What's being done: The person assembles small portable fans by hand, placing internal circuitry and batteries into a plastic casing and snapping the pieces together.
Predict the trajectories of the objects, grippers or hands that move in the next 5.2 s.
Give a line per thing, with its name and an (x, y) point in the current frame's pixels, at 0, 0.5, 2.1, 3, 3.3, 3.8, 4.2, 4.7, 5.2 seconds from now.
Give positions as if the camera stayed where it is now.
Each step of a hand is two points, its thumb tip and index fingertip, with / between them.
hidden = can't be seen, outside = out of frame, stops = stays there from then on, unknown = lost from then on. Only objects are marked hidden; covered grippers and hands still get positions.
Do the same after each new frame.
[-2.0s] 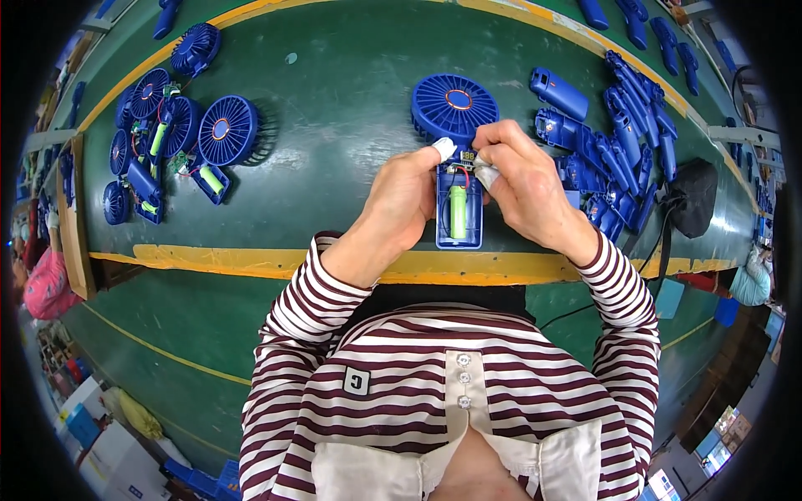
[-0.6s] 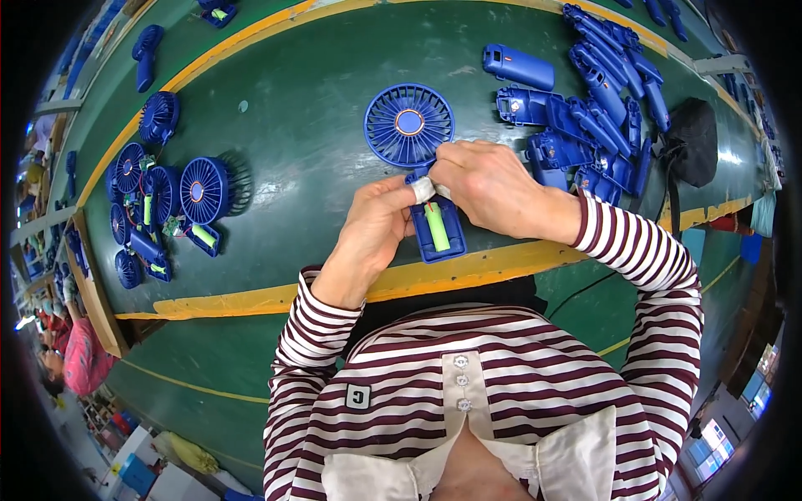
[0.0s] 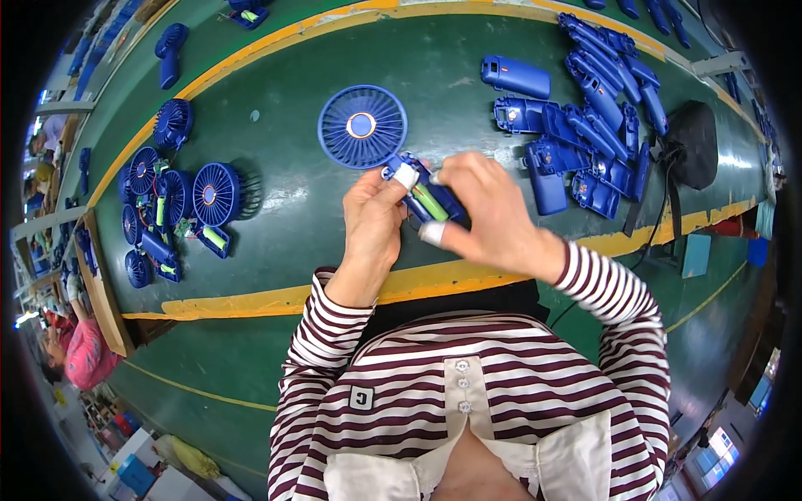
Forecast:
blue handheld fan: (388, 160) (369, 162) (401, 153) (387, 113) (380, 110) (407, 182) (405, 190) (414, 196) (419, 198)
blue handle cover: (521, 115) (521, 115) (521, 115) (521, 115) (521, 115) (515, 102) (462, 182) (463, 193) (487, 208)
round blue fan head: hidden hidden outside (271, 89) (265, 105) stops
blue fan head with wired battery casing: (248, 13) (248, 13) outside (221, 79) (223, 107) stops
left hand: (407, 174)/(411, 160) (397, 176)/(396, 153) (412, 176)/(422, 162) (391, 157)/(399, 147) (372, 155)/(394, 149) (416, 194)/(428, 190) (415, 206)/(427, 201) (422, 213)/(435, 204) (424, 205)/(439, 203)
right hand: (438, 218)/(442, 182) (435, 190)/(434, 159) (316, 7)/outside (240, 168)/(233, 139) (373, 157)/(360, 113) (521, 112)/(511, 94) (466, 191)/(459, 147) (479, 233)/(484, 182) (489, 241)/(505, 185)

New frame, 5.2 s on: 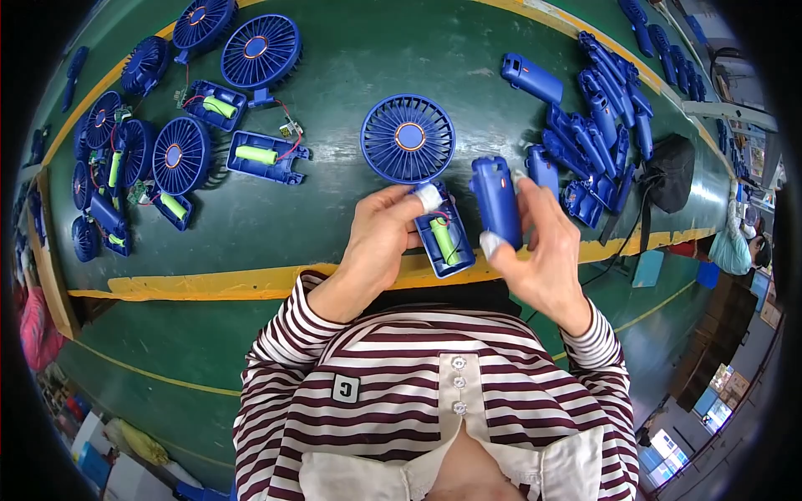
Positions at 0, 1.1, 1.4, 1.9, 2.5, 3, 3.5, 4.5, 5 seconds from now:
blue handheld fan: (421, 182) (424, 175) (421, 175) (421, 168) (438, 161) (452, 137) (452, 159) outside outside
blue handle cover: (496, 204) (444, 223) (442, 223) (449, 226) (452, 216) (467, 197) (465, 210) hidden hidden
left hand: (428, 191)/(440, 190) (441, 198)/(447, 187) (434, 188)/(443, 185) (435, 203)/(448, 177) (446, 199)/(454, 169) (435, 159)/(455, 149) (437, 186)/(458, 163) (415, 187)/(418, 162) (425, 182)/(428, 160)
right hand: (495, 238)/(517, 184) (450, 256)/(464, 197) (448, 253)/(461, 198) (428, 236)/(439, 213) (441, 220)/(439, 203) (459, 210)/(450, 191) (450, 204)/(444, 189) (589, 5)/(603, 1) (334, 14)/outside

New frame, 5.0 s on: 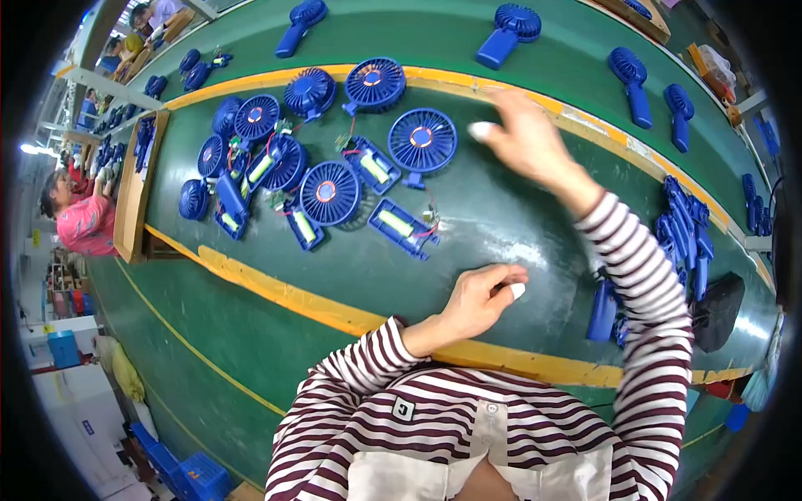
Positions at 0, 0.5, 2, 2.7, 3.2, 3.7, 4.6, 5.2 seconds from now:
round blue fan head: (422, 140) (463, 182) (572, 270) (552, 258) (535, 257) (549, 267) (531, 227) (533, 234)
blue handle casing with battery: (402, 228) (409, 242) (504, 315) (499, 315) (486, 319) (496, 324) (507, 304) (511, 312)
left hand: (515, 290)/(522, 272) (406, 262)/(426, 217) (522, 318)/(529, 291) (524, 296)/(525, 293) (513, 287)/(513, 297) (503, 323)/(521, 307) (498, 261)/(519, 265) (501, 262)/(519, 265)
right hand: (484, 127)/(494, 88) (460, 185)/(492, 128) (584, 246)/(577, 223) (554, 232)/(554, 217) (530, 332)/(533, 324) (547, 321)/(546, 315) (524, 308)/(528, 302) (538, 301)/(540, 293)

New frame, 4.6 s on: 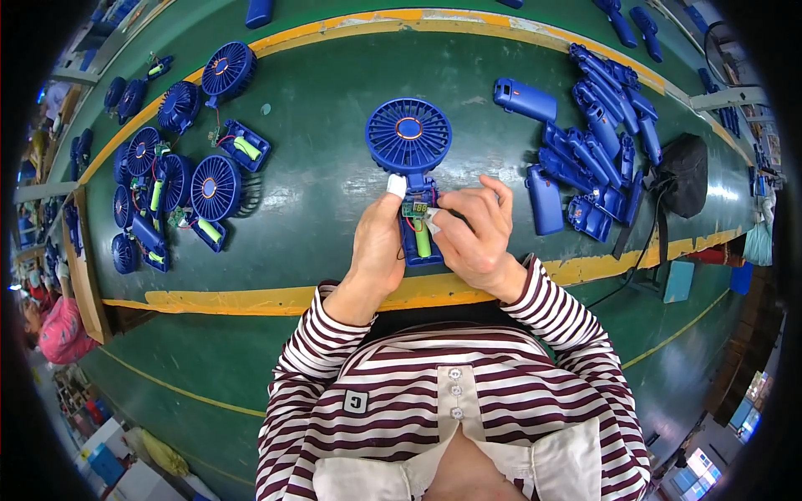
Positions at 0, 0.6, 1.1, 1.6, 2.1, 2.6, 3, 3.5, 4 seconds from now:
round blue fan head: (409, 135) (412, 141) (408, 144) (409, 142) (408, 145) (407, 149) (416, 150) (412, 146) (401, 141)
left hand: (393, 186)/(422, 182) (397, 186)/(419, 182) (394, 183)/(430, 177) (391, 185)/(421, 180) (394, 192)/(415, 187) (419, 209)/(428, 202) (419, 209)/(429, 203) (419, 201)/(428, 200) (416, 196)/(425, 189)
right hand: (440, 225)/(439, 216) (451, 211)/(447, 202) (453, 197)/(445, 190) (452, 202)/(441, 191) (448, 214)/(442, 203) (445, 226)/(442, 213) (446, 219)/(447, 210) (444, 212)/(445, 203) (445, 213)/(441, 191)

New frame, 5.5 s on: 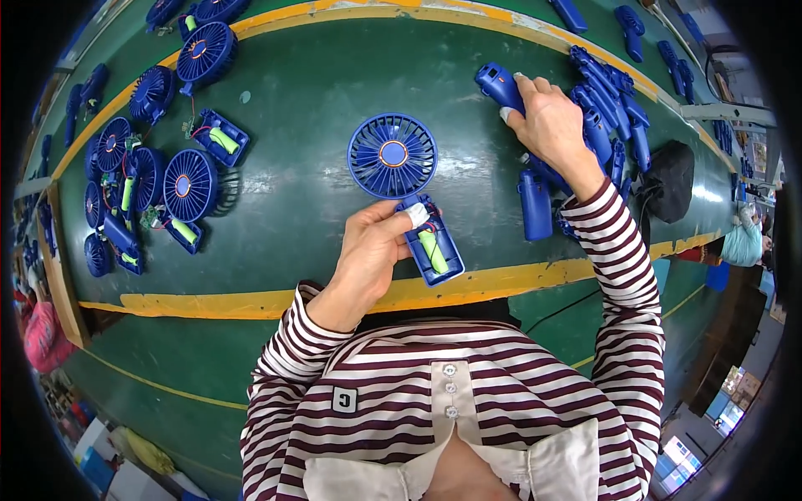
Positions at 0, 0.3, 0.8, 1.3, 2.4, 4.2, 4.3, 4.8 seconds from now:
blue handle cover: (504, 90) (506, 94) (443, 240) (434, 235) (427, 235) (427, 244) stops
left hand: (415, 210)/(426, 203) (420, 211)/(432, 207) (402, 189)/(429, 194) (430, 218)/(436, 201) (412, 203)/(423, 195) (410, 212)/(419, 204) stops
right hand: (515, 112)/(522, 86) (511, 114)/(521, 83) (455, 267)/(462, 214) (443, 262)/(451, 211) (426, 280)/(458, 221) (419, 281)/(453, 219) (419, 279)/(452, 219) (424, 272)/(446, 214)

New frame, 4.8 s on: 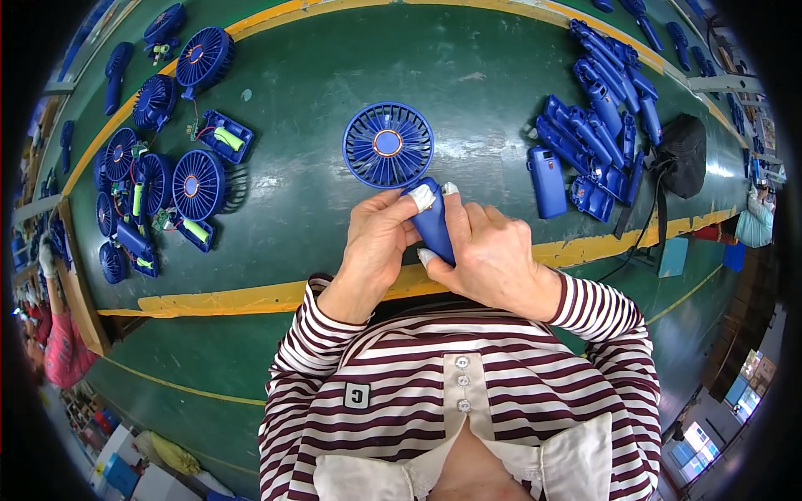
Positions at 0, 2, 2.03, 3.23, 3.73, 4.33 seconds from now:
blue handle cover: (434, 222) (435, 232) (434, 233) (428, 186) (422, 189) (420, 193)
round blue fan head: (388, 145) (389, 146) (388, 148) (392, 93) (397, 101) (410, 105)
blue handle casing with battery: (432, 225) (435, 234) (434, 235) (427, 188) (421, 190) (419, 195)
left hand: (418, 193)/(427, 184) (428, 216)/(431, 187) (428, 218)/(431, 188) (417, 169)/(427, 142) (415, 172)/(427, 146) (418, 180)/(436, 155)
right hand: (436, 253)/(455, 194) (433, 238)/(437, 231) (433, 239)/(438, 232) outside outside outside

